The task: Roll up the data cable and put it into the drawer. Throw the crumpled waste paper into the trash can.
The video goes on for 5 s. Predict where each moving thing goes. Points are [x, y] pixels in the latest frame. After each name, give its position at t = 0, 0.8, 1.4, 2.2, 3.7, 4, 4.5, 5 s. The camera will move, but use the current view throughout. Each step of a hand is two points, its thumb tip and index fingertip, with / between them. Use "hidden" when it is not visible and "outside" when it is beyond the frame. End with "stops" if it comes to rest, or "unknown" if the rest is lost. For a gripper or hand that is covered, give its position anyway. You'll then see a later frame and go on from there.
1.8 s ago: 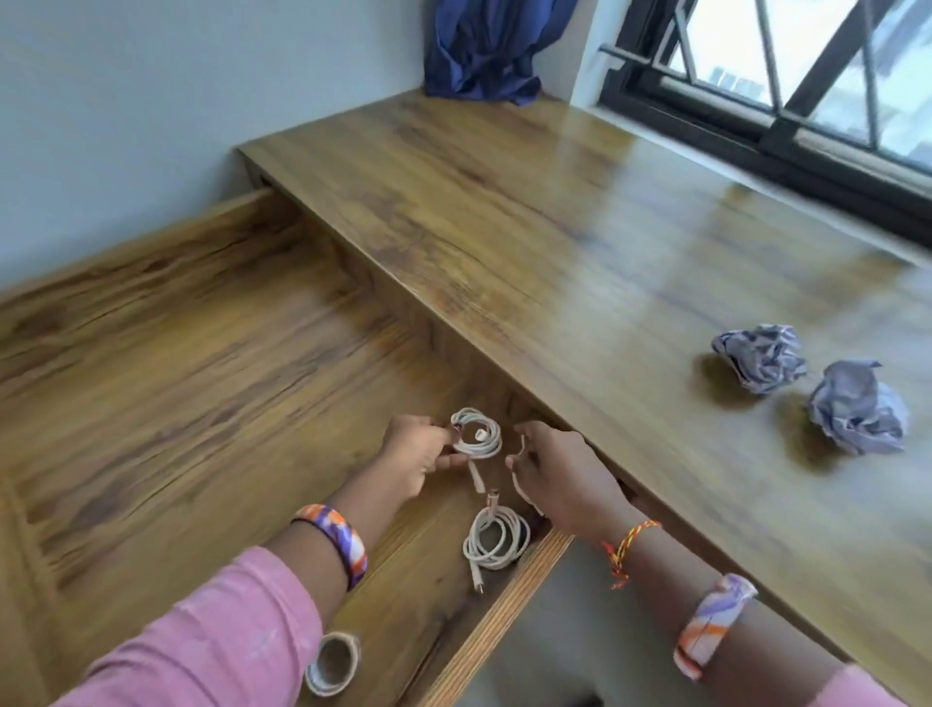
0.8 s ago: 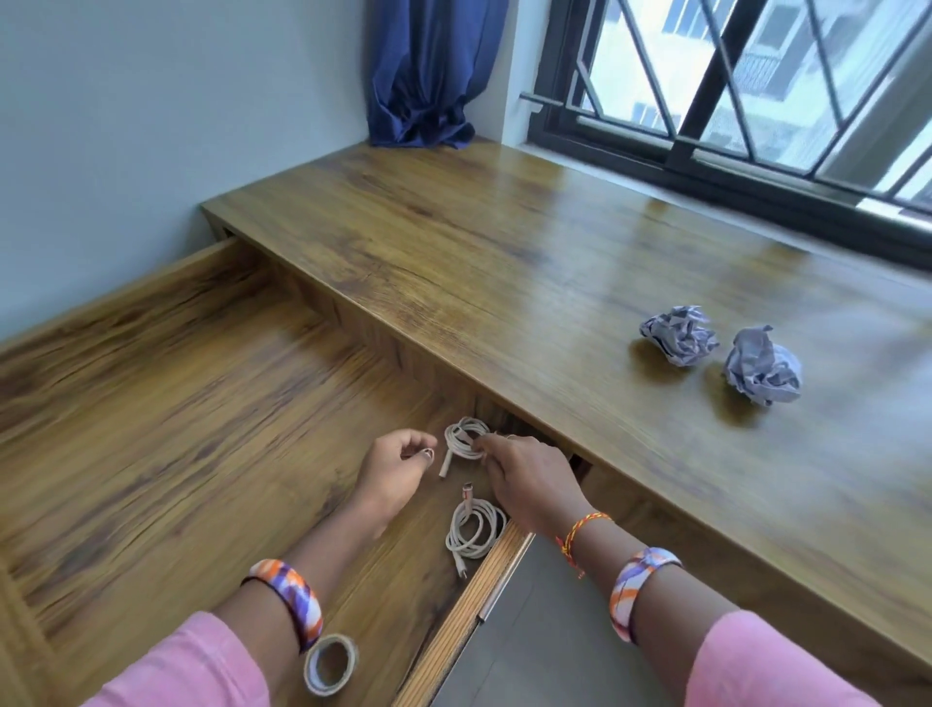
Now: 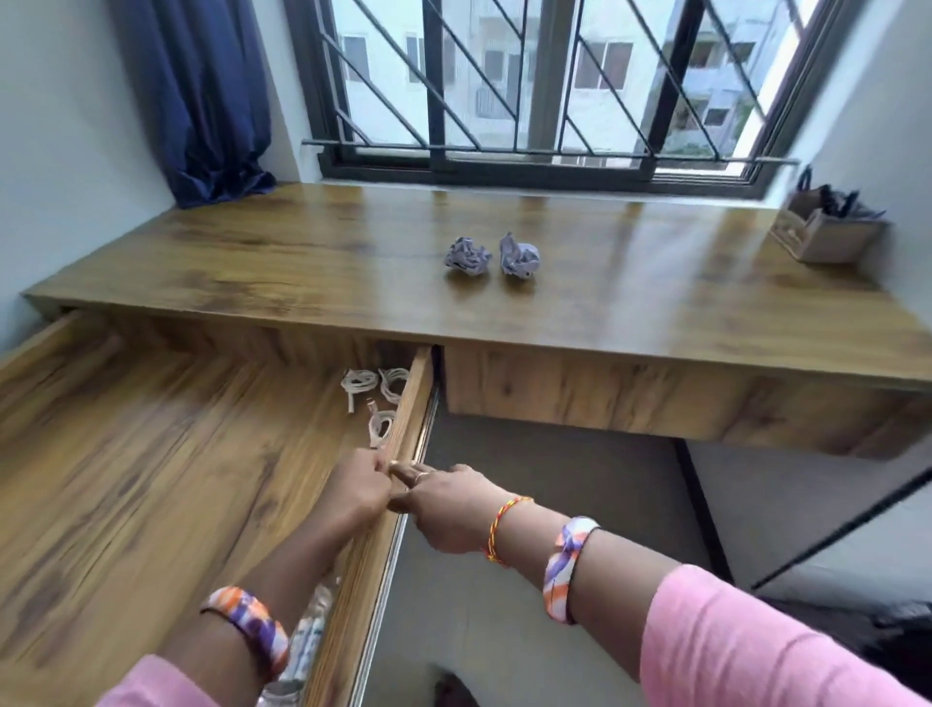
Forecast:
wooden drawer: [182, 503] [154, 516] [176, 482] [230, 400] [250, 386] [255, 364] stops
smaller crumpled paper ball: [466, 257] [466, 257] [466, 257] [466, 257] [466, 257] [466, 257] [467, 261] [326, 261]
larger crumpled paper ball: [518, 258] [518, 258] [518, 258] [518, 258] [518, 258] [518, 258] [503, 259] [372, 266]
left hand: [379, 479]/[396, 486] [72, 633]/[92, 639] [140, 533]/[166, 545] [282, 356]/[259, 335] [347, 330]/[324, 318] [423, 276]/[424, 259] [472, 261]/[477, 247] [337, 278]/[336, 243]
right hand: [424, 508]/[377, 489] [197, 704]/[287, 576] [223, 584]/[280, 553] [345, 416]/[347, 379] [373, 343]/[389, 333] [467, 298]/[462, 283] [501, 265]/[498, 230] [356, 278]/[371, 235]

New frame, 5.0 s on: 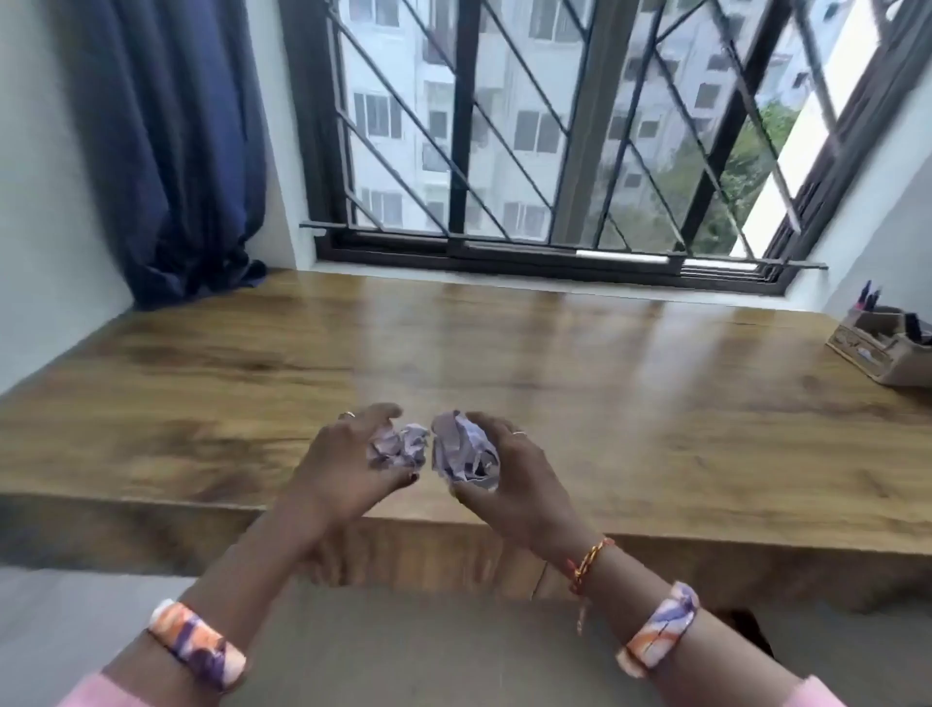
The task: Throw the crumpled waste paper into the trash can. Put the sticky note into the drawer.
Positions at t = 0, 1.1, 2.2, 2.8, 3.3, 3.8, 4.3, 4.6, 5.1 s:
left hand: [421, 478]/[405, 413] outside outside outside unknown
right hand: [450, 478]/[460, 405] outside outside outside unknown

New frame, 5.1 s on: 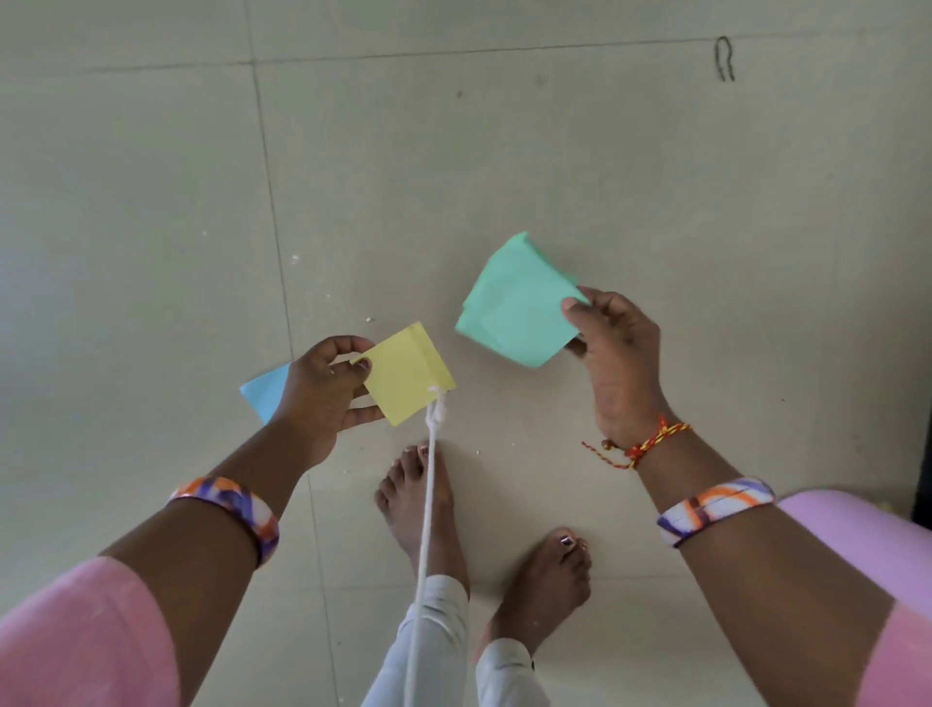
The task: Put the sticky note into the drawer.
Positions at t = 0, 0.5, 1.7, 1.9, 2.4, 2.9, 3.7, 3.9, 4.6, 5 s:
green sticky note: [520, 302] [369, 346] [340, 466] [270, 611] hidden hidden hidden hidden hidden hidden
yellow sticky note: [405, 373] [347, 411] [328, 408] [225, 539] hidden hidden hidden hidden hidden hidden
blue sticky note: [268, 391] [268, 391] [289, 440] [203, 573] hidden hidden hidden hidden hidden hidden
left hand: [370, 362]/[375, 349] [306, 418]/[324, 392] [301, 472]/[289, 459] [216, 648]/[184, 655] unknown
right hand: [555, 302]/[565, 296] [413, 354]/[433, 335] [312, 466]/[323, 451] [227, 633]/[240, 595] unknown

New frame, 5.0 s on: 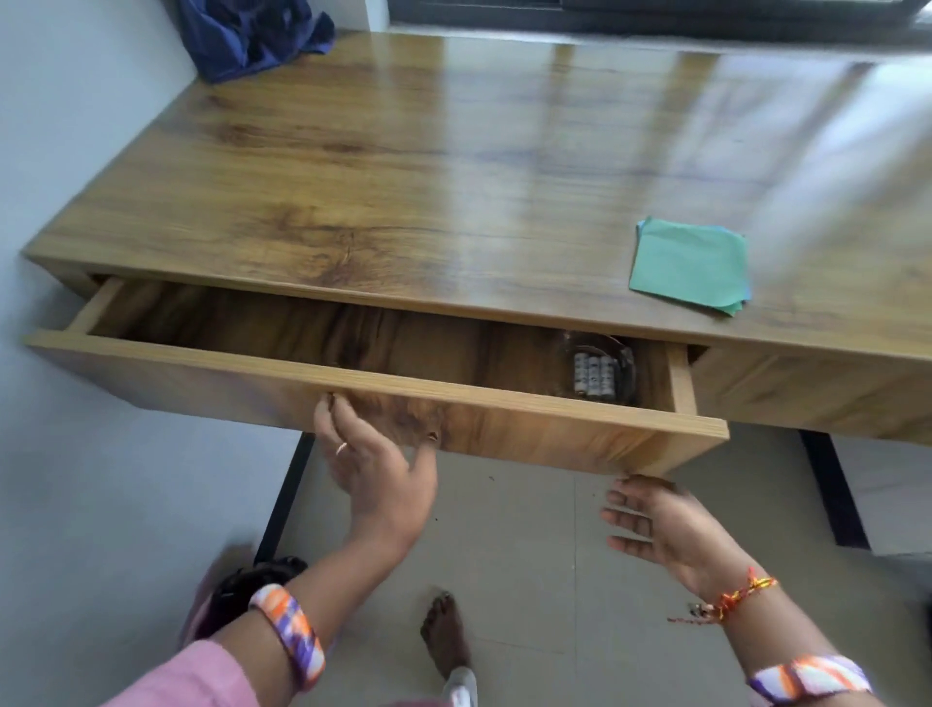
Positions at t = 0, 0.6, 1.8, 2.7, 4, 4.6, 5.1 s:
wooden drawer: [386, 379] [351, 427] [305, 699] outside outside stops
green sticky note: [689, 264] [689, 264] [689, 264] [689, 264] [634, 275] [509, 532] outside
yellow sticky note: hidden hidden hidden hidden [643, 209] [441, 526] [455, 641]
blue sticky note: [747, 289] hidden hidden hidden hidden [379, 600] outside
left hand: [426, 437]/[340, 396] [523, 459]/[511, 449] outside outside [521, 307]/[507, 278] [354, 516]/[372, 526] [265, 673]/[229, 630]
right hand: [616, 483]/[612, 481] [643, 487]/[604, 471] outside outside [634, 319]/[640, 293] [525, 527]/[515, 523] outside

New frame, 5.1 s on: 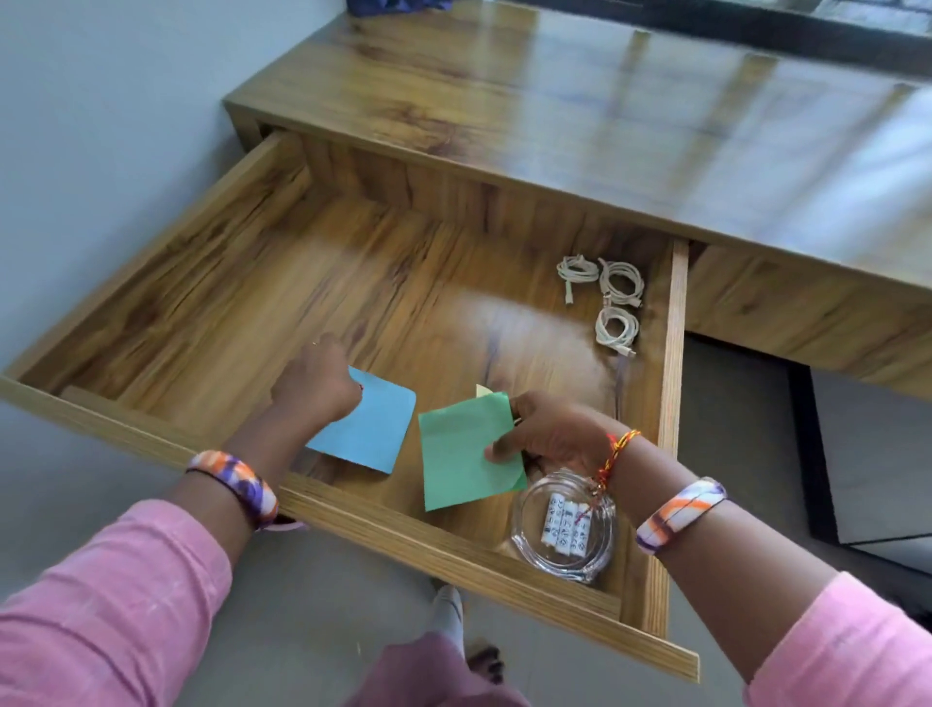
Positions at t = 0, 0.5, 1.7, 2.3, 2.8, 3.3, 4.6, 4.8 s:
green sticky note: [470, 450] [542, 414] [518, 417] [436, 477] [408, 477] [409, 479] [391, 473] [397, 471]
yellow sticky note: [484, 392] [494, 442] [308, 381] [280, 386] [270, 401] [303, 423] [250, 405] [246, 404]
blue sticky note: [364, 420] [360, 424] [360, 424] [358, 437] stops
left hand: [354, 381]/[332, 356] [474, 427]/[465, 366] [278, 343]/[306, 348] [348, 448]/[345, 366] [333, 458]/[332, 392] [287, 432]/[302, 408] [312, 440]/[350, 414] [313, 440]/[347, 413]
right hand: [491, 459]/[488, 442] [561, 424]/[556, 403] [537, 433]/[544, 394] [471, 474]/[467, 418] [428, 501]/[421, 437] [437, 497]/[426, 445] [405, 487]/[423, 468] [425, 478]/[440, 468]

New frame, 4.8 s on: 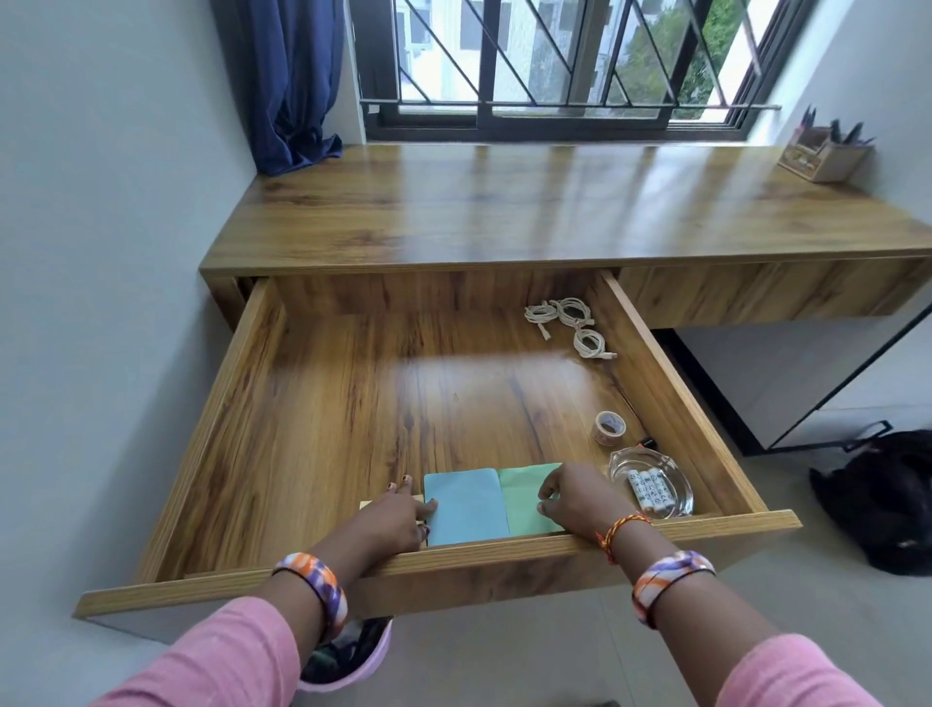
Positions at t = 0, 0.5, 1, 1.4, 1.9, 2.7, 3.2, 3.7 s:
wooden drawer: [437, 433] [437, 433] [437, 433] [437, 433] [433, 437] [421, 378] [416, 358] [423, 351]
yellow sticky note: [373, 507] [376, 506] [375, 505] [389, 522] [389, 522] [389, 522] [389, 522] hidden
left hand: [429, 520]/[437, 488] [428, 525]/[434, 490] [428, 527]/[434, 494] [448, 492]/[453, 479] [503, 570]/[475, 540] [474, 401]/[459, 387] [461, 321]/[440, 248] [457, 274]/[450, 247]
right hand: [540, 502]/[540, 492] [540, 502]/[538, 493] [540, 499]/[538, 489] [524, 474]/[539, 494] [507, 508]/[560, 542] [486, 362]/[515, 384] [462, 318]/[470, 270] [460, 280]/[473, 269]

